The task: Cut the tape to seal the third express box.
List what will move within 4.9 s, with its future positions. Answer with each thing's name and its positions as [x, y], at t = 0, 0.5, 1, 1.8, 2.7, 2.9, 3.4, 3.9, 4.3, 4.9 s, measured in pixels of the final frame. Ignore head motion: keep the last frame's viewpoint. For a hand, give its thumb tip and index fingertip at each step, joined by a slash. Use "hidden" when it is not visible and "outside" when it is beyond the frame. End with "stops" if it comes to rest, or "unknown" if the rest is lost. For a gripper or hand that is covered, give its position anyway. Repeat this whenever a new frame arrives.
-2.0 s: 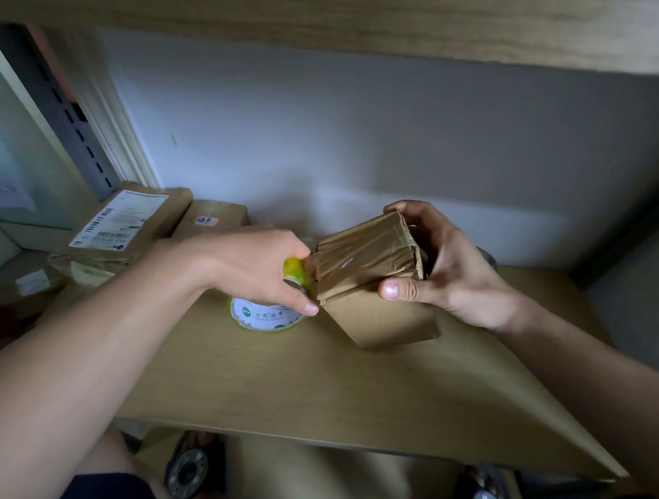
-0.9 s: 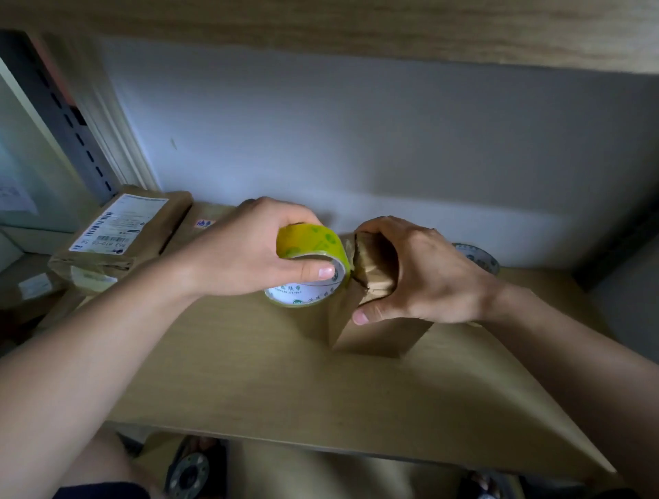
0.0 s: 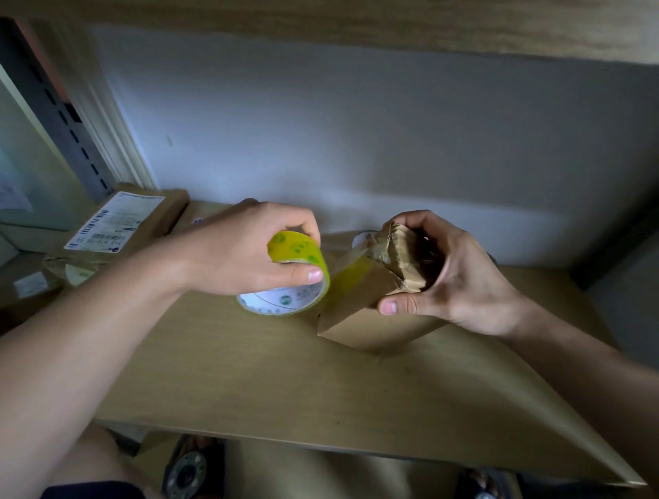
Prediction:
small brown cardboard box: [379, 294] [358, 299] [373, 290] [383, 304] [372, 303] stops
yellowish packing tape roll: [284, 274] [235, 305] [269, 273] [301, 271] [274, 284] [280, 284] [280, 289] stops
yellow-handled scissors: hidden hidden hidden hidden hidden hidden hidden hidden [456, 304] [454, 264]
left hand: [323, 275]/[313, 251] [273, 323]/[257, 296] [304, 277]/[302, 255] [340, 273]/[334, 250] [316, 299]/[324, 255] [326, 302]/[323, 257] [319, 290]/[306, 270] [312, 297]/[310, 265] [299, 305]/[305, 269] [301, 297]/[303, 270]
right hand: [383, 305]/[390, 233] [363, 303]/[375, 236] [390, 289]/[399, 237] [375, 310]/[378, 218] [367, 337]/[369, 249] [367, 334]/[369, 248] [368, 331]/[369, 244] [396, 275]/[382, 231] [457, 300]/[461, 292] [475, 285]/[458, 277]

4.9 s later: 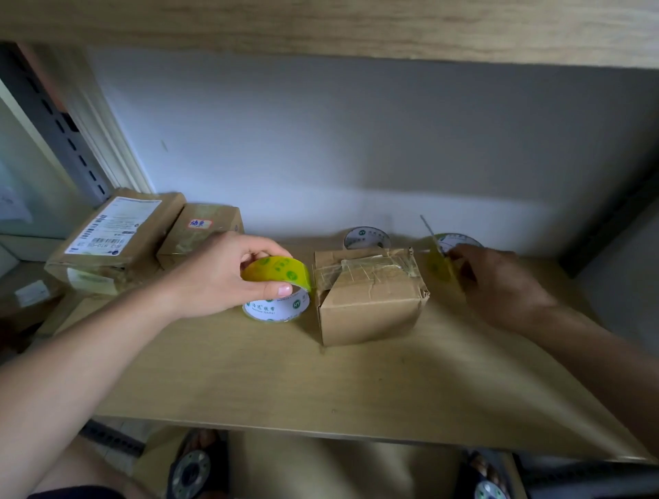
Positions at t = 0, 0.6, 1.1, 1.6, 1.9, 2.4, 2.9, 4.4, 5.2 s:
yellowish packing tape roll: [276, 288] [273, 287] [270, 284] [267, 289] [268, 290] [265, 290] [251, 293] [269, 245] [276, 265]
yellow-handled scissors: [444, 255] [412, 242] [329, 325] [320, 330] [317, 317] [307, 313] [300, 316] [422, 242] [423, 298]
left hand: [295, 290]/[297, 265] [292, 291]/[297, 263] [282, 286]/[283, 254] [278, 280]/[278, 255] [279, 285]/[281, 258] [273, 287]/[276, 259] [258, 289]/[261, 262] [278, 268]/[280, 235] [277, 275]/[290, 257]
right hand: [464, 274]/[449, 268] [415, 264]/[405, 247] [319, 318]/[323, 345] [311, 319]/[313, 349] [305, 299]/[310, 322] [298, 298]/[307, 326] [289, 312]/[297, 330] [415, 246]/[430, 244] [423, 291]/[441, 301]

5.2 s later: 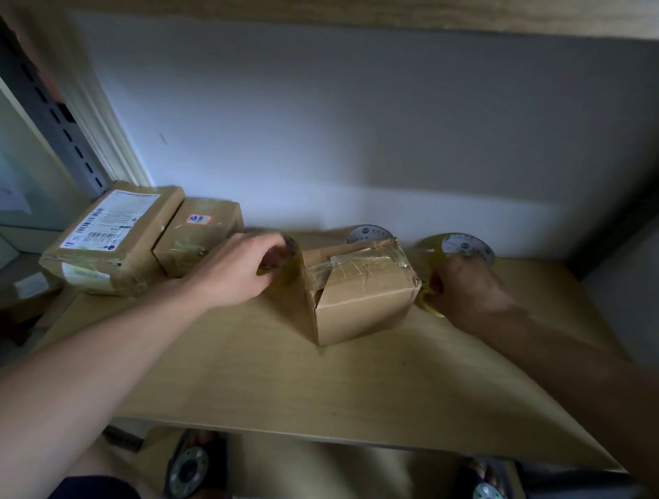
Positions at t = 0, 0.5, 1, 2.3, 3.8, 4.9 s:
left hand: [276, 272]/[289, 253] [313, 241]/[301, 267] [318, 270]/[311, 249] [307, 270]/[316, 261] [309, 269]/[327, 258] [310, 273]/[327, 256]
right hand: [425, 291]/[444, 302] [428, 244]/[415, 253] [401, 237]/[394, 240] [361, 271]/[360, 253] [305, 269]/[322, 270] [314, 254]/[322, 269]

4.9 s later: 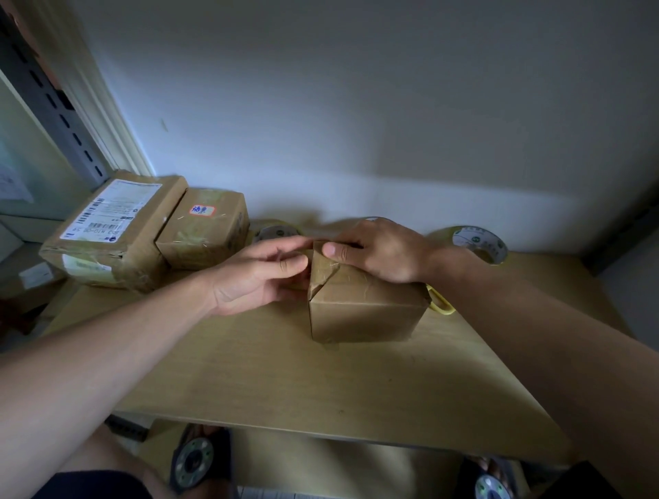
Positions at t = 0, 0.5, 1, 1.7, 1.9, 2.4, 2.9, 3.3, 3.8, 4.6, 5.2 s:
small brown cardboard box: [367, 292] [367, 291] [365, 290] [366, 291] [367, 291] [364, 291] [367, 291] [367, 292] [367, 293] [355, 291] [350, 294]
left hand: [316, 265]/[333, 248] [342, 269]/[326, 261] [336, 246]/[322, 255] [366, 270]/[348, 253] [353, 262]/[347, 259] [327, 224]/[340, 232] [362, 226]/[361, 250] [360, 266]/[360, 253] [338, 247]/[352, 249] [307, 247]/[323, 241] [329, 260]/[334, 275]
right hand: [320, 245]/[328, 261] [347, 269]/[356, 256] [376, 256]/[370, 243] [392, 277]/[375, 251] [400, 269]/[380, 250] [391, 228]/[385, 261] [375, 278]/[372, 255] [374, 263]/[377, 255] [363, 262]/[371, 248] [340, 276]/[378, 234] [324, 285]/[361, 222]

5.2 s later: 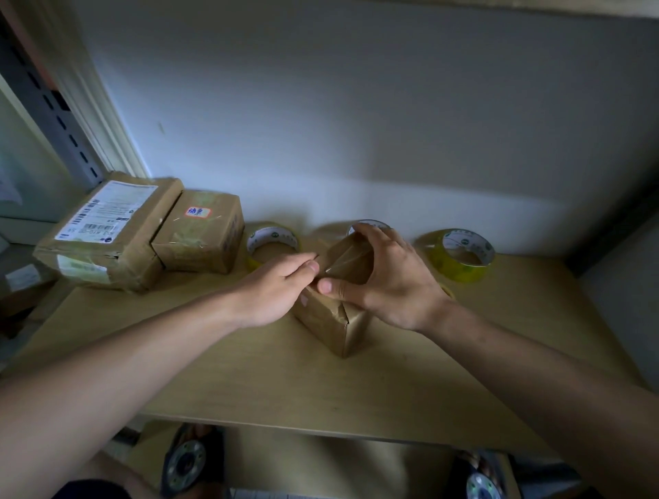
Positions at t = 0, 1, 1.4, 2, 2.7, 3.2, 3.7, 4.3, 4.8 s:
left hand: [321, 262]/[327, 277] [329, 280]/[318, 274] [330, 284]/[334, 259] [323, 278]/[342, 249] [331, 278]/[346, 228] [335, 232]/[340, 237] [333, 232]/[343, 236] [332, 233]/[337, 241] [334, 234]/[341, 246]
right hand: [317, 285]/[353, 225] [350, 231]/[354, 228] [368, 238]/[369, 237] [338, 286]/[354, 239] [360, 227]/[357, 237] [339, 226]/[348, 240] [319, 298]/[335, 230] [314, 285]/[337, 231] [338, 235]/[344, 241]

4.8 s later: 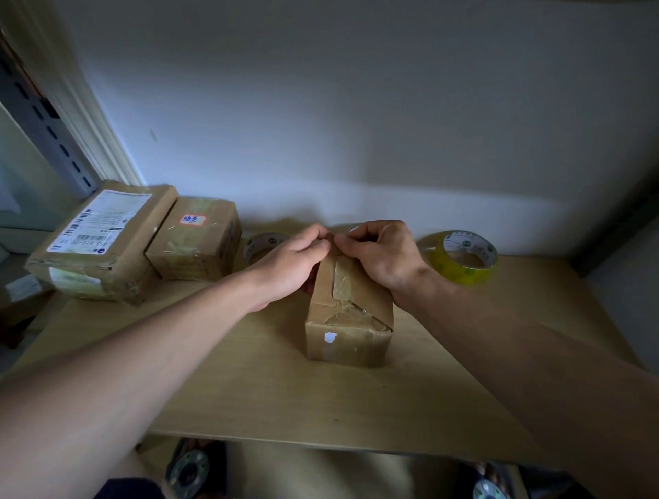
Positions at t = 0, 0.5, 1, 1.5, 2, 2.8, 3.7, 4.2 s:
small brown cardboard box: [349, 303] [352, 308] [354, 294] [355, 296] [354, 298] [356, 296] [363, 292] [356, 302]
left hand: [329, 240]/[337, 251] [326, 242]/[323, 252] [345, 305]/[322, 212] [344, 320]/[335, 236] [340, 323]/[334, 237] [345, 327]/[338, 234] [349, 349]/[345, 237] [330, 301]/[327, 228]
right hand: [333, 240]/[339, 246] [341, 238]/[334, 245] [339, 272]/[350, 215] [346, 271]/[346, 239] [359, 222]/[352, 241] [336, 236]/[351, 248] [352, 233]/[341, 242] [354, 263]/[336, 235]

